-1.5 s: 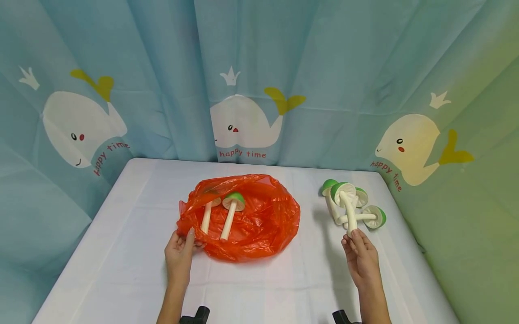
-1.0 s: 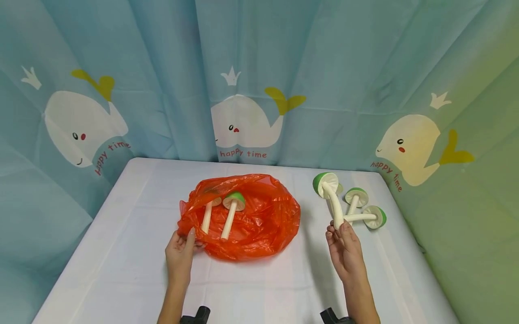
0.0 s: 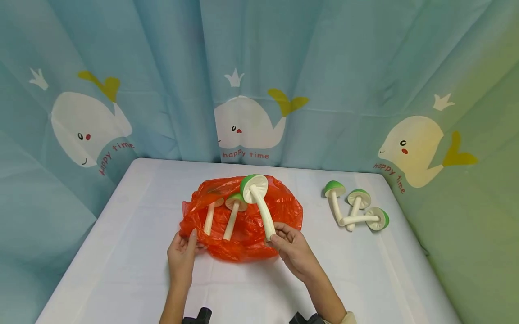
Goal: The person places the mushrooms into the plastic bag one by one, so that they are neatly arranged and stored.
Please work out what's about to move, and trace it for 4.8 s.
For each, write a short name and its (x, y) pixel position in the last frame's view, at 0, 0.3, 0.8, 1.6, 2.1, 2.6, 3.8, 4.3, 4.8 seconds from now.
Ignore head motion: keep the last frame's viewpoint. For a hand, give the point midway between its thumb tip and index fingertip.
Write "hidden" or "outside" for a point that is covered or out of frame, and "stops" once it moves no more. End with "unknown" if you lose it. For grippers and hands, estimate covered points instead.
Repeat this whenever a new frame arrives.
green-capped toy mushroom: (259, 201) (258, 204) (256, 209) (257, 210) (256, 215) stops
right hand: (268, 233) (261, 233) (253, 236) (252, 234) (248, 238) (246, 244) (249, 245) (255, 240) (288, 226)

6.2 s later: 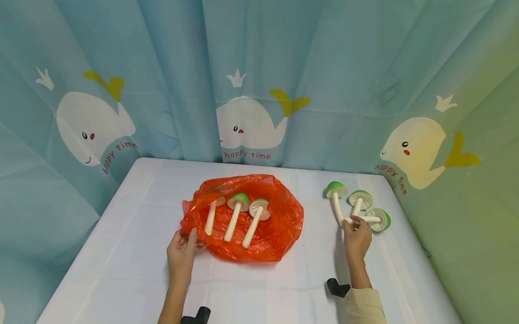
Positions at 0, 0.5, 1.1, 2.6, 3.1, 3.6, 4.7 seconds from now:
green-capped toy mushroom: (372, 220) (376, 224) (378, 226) (326, 194) (292, 197) (246, 213) (278, 216)
right hand: (349, 220) (353, 223) (364, 227) (326, 219) (296, 226) (255, 240) (273, 236)

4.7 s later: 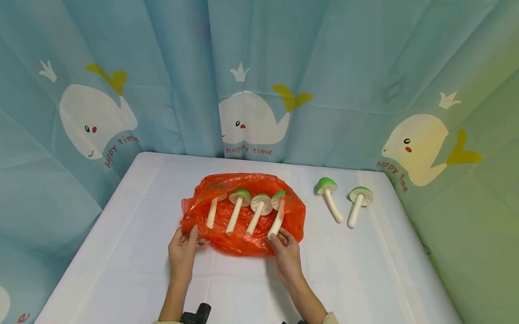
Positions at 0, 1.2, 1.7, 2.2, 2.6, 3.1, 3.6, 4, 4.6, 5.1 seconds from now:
green-capped toy mushroom: (279, 212) (277, 223) stops
right hand: (274, 231) (269, 240) (268, 246) (273, 245) (277, 241) (310, 222) (340, 215) (344, 214) (341, 217) (341, 219)

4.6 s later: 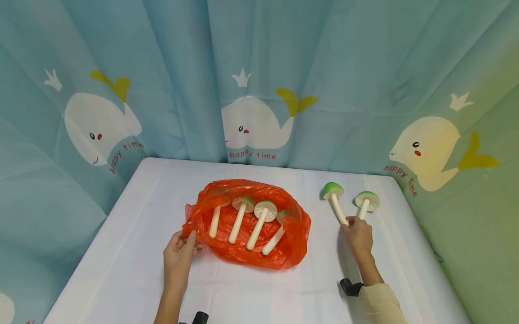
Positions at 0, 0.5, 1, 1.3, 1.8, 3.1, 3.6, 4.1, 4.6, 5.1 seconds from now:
green-capped toy mushroom: (335, 201) (335, 201) (335, 201) (334, 201) (338, 198) (305, 183) (278, 202) (244, 220) (234, 223) (229, 220)
right hand: (347, 223) (348, 225) (347, 224) (346, 224) (346, 215) (309, 215) (275, 235) (256, 252) (246, 248) (237, 243)

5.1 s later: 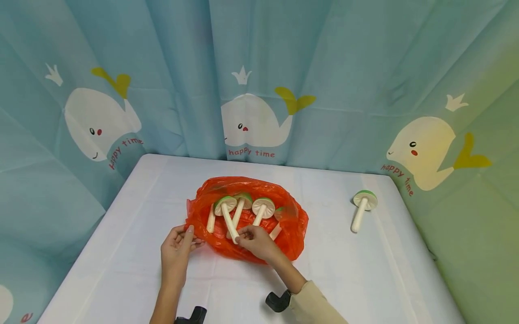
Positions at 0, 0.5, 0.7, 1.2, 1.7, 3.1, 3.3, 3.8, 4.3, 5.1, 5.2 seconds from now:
right hand: (235, 240) (233, 246) (232, 247) (233, 247) (237, 245) (328, 216) (340, 222) (359, 231) stops

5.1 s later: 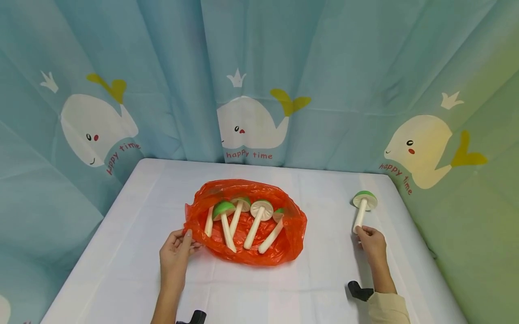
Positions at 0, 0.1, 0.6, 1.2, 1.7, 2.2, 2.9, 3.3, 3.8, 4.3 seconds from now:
green-capped toy mushroom: (362, 208) (362, 208) (364, 210) (364, 209) (363, 208) (364, 210) (349, 206) (329, 199) (316, 195) (279, 201)
right hand: (361, 230) (361, 230) (361, 232) (362, 231) (361, 231) (362, 230) (349, 220) (331, 219) (313, 219) (284, 230)

